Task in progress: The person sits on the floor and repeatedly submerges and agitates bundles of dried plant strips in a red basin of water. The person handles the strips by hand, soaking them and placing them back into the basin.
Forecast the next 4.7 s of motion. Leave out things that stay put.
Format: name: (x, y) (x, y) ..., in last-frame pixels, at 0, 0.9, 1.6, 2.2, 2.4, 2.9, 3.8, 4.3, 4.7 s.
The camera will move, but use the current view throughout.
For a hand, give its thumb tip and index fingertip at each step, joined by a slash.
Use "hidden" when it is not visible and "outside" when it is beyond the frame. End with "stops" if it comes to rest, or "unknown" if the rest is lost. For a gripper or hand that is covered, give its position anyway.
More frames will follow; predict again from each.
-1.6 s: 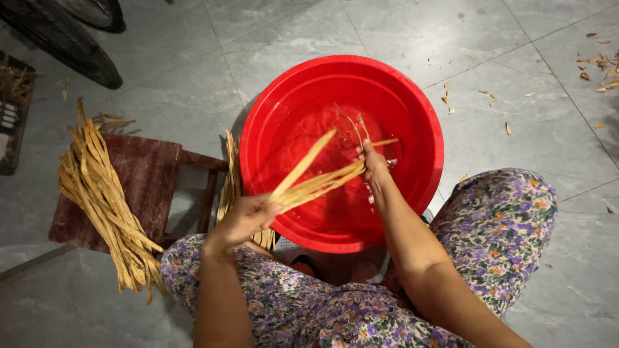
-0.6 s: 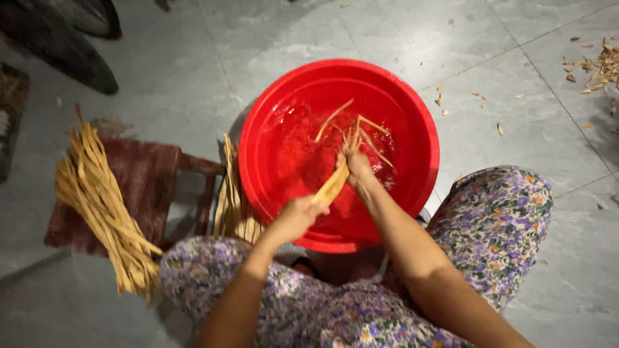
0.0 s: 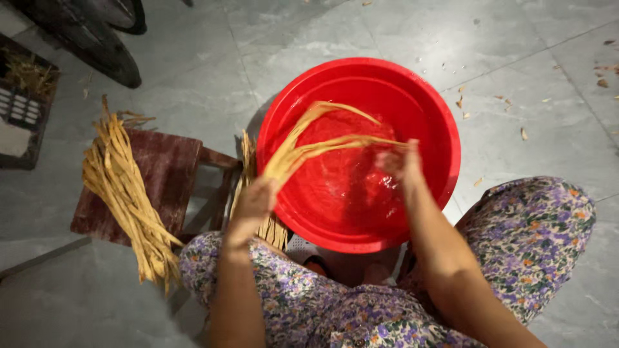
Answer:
bundle of dried plant strips: (309, 147) (332, 164) (364, 156) (352, 149) (351, 150) (340, 150) (333, 143) (361, 166) (356, 167)
left hand: (277, 183)/(285, 187) (273, 190)/(286, 188) (350, 213)/(350, 217) (330, 197)/(334, 198) (344, 205)/(346, 211) (312, 197)/(320, 195) (294, 190)/(301, 190) (344, 210)/(347, 215) (316, 195)/(323, 194)
right hand: (414, 134)/(389, 145) (428, 140)/(409, 141) (357, 150)/(352, 152) (332, 161)/(324, 158) (343, 159)/(336, 158) (388, 136)/(364, 148) (411, 135)/(383, 143) (363, 148)/(357, 150) (414, 123)/(397, 120)

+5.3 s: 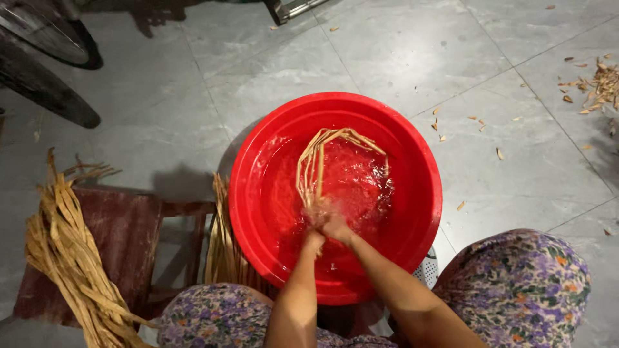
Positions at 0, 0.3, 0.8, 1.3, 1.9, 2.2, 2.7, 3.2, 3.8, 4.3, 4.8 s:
red plastic basin: (335, 197) (335, 197) (335, 197) (335, 197) (335, 197) (330, 189) (335, 193) (358, 202) (367, 207) stops
bundle of dried plant strips: (317, 153) (318, 152) (303, 162) (320, 152) (311, 162) (309, 168) (318, 165) (358, 167) (336, 174) (359, 184) (356, 158)
left hand: (327, 229)/(326, 226) (305, 212)/(305, 214) (339, 189)/(350, 193) (343, 159)/(366, 153) (351, 167)/(357, 171) (347, 183)/(350, 186) (357, 180)/(359, 183) (393, 184)/(393, 182) (364, 201)/(363, 205) (366, 204)/(368, 213) (350, 165)/(376, 163)
right hand: (316, 214)/(311, 198) (362, 189)/(372, 180) (334, 183)/(337, 178) (354, 158)/(358, 142) (375, 162)/(398, 134) (407, 165)/(424, 163) (415, 187)/(420, 187) (440, 222)/(439, 224) (370, 198)/(381, 195) (362, 203)/(358, 207) (358, 165)/(364, 151)

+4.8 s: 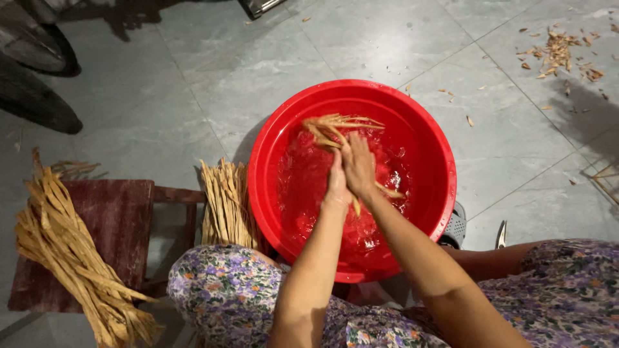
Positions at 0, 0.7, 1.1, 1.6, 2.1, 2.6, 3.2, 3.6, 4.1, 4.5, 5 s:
bundle of dried plant strips: (339, 138) (334, 142) (337, 148) (369, 151) (339, 153) (338, 159) (373, 160) (333, 165) (341, 158) (356, 165) (376, 163)
left hand: (333, 146)/(358, 143) (330, 146)/(352, 138) (349, 147)/(357, 140) (363, 162)/(383, 162) (333, 151)/(356, 142) (339, 153)/(353, 148) (379, 173)/(380, 190) (323, 154)/(342, 146) (329, 155)/(350, 143) (349, 153)/(362, 151) (379, 161)/(380, 173)
right hand: (341, 143)/(346, 131) (342, 158)/(342, 136) (351, 148)/(361, 124) (360, 133)/(355, 134) (347, 143)/(355, 126) (343, 151)/(349, 131) (361, 121)/(358, 129) (327, 165)/(323, 147) (334, 154)/(341, 131) (346, 142)/(353, 130) (375, 97)/(367, 116)

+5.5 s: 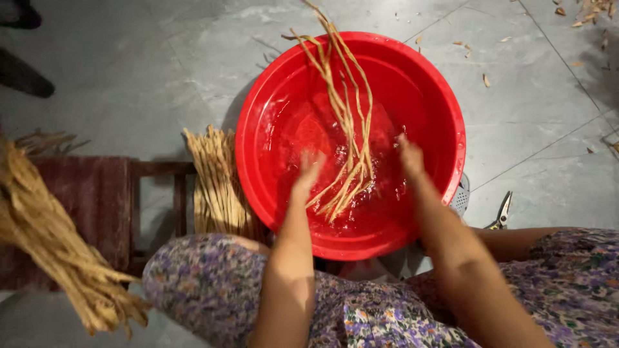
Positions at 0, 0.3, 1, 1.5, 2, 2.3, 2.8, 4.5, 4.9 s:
bundle of dried plant strips: (348, 126) (342, 133) (343, 102) (324, 122) (319, 111) (316, 97) (313, 100) hidden (80, 208)
left hand: (326, 147)/(303, 143) (354, 169)/(353, 165) (360, 133)/(359, 133) (349, 143)/(342, 134) (350, 124)/(351, 116) (327, 94)/(330, 78) (345, 99)/(326, 81) unknown
right hand: (394, 125)/(392, 136) (345, 152)/(337, 166) (368, 121)/(354, 124) (337, 154)/(337, 172) (344, 135)/(342, 144) (360, 122)/(357, 130) (378, 116)/(358, 115) (370, 103)/(360, 104) (366, 111)/(357, 112)

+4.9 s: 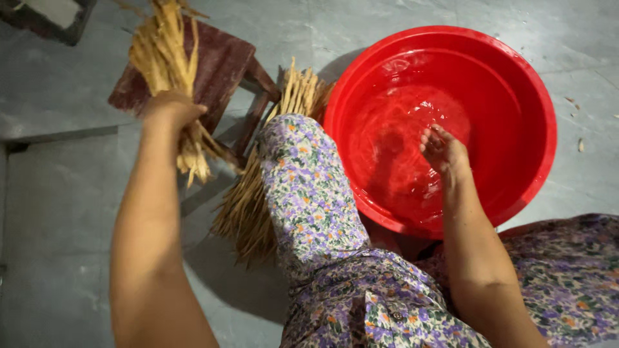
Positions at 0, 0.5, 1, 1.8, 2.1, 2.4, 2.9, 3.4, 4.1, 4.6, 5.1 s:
bundle of dried plant strips: hidden hidden hidden (289, 52) (396, 29) (481, 108) (394, 164) (392, 177) (364, 189) (379, 137) (380, 134)
left hand: (203, 109)/(182, 104) (281, 107)/(273, 108) (313, 122)/(308, 120) (305, 67)/(303, 54) (404, 51)/(401, 15) (451, 119)/(472, 97) (391, 170)/(402, 150) (394, 190)/(385, 196) (392, 149)/(390, 147) (390, 86)/(406, 102) (387, 98)/(404, 104)
right hand: (440, 124)/(431, 121) (420, 138)/(412, 135) (414, 149)/(406, 144) (413, 126)/(405, 121) (431, 105)/(433, 89) (505, 115)/(531, 86) (429, 151)/(424, 154) (422, 149)/(418, 148) (414, 153)/(407, 155) (393, 106)/(409, 95) (391, 106)/(401, 96)

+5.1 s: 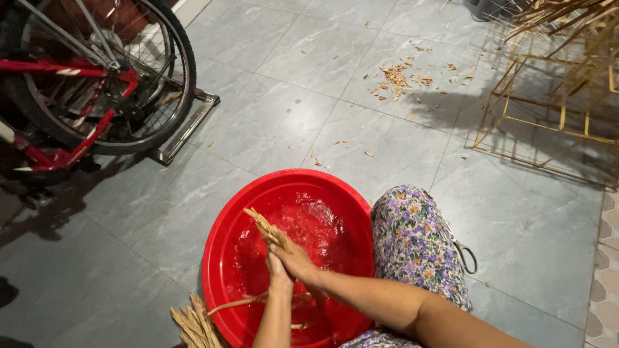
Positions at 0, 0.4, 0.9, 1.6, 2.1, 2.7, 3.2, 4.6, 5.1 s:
bundle of dried plant strips: (290, 259) (296, 253) (306, 252) (309, 253) (325, 246) (317, 234) (317, 233) (288, 224) (287, 224)
left hand: (266, 236)/(281, 223) (272, 235)/(283, 224) (282, 234)/(294, 223) (283, 234)/(296, 222) (297, 227)/(302, 214) (297, 223)/(306, 209) (296, 220)/(307, 207) (283, 229)/(293, 214) (279, 227)/(290, 213)
right hand: (272, 243)/(272, 227) (272, 234)/(278, 216) (276, 227)/(289, 206) (282, 236)/(284, 220) (291, 216)/(291, 194) (295, 217)/(298, 191) (295, 215)/(290, 196) (296, 233)/(289, 216) (295, 232)/(286, 216)

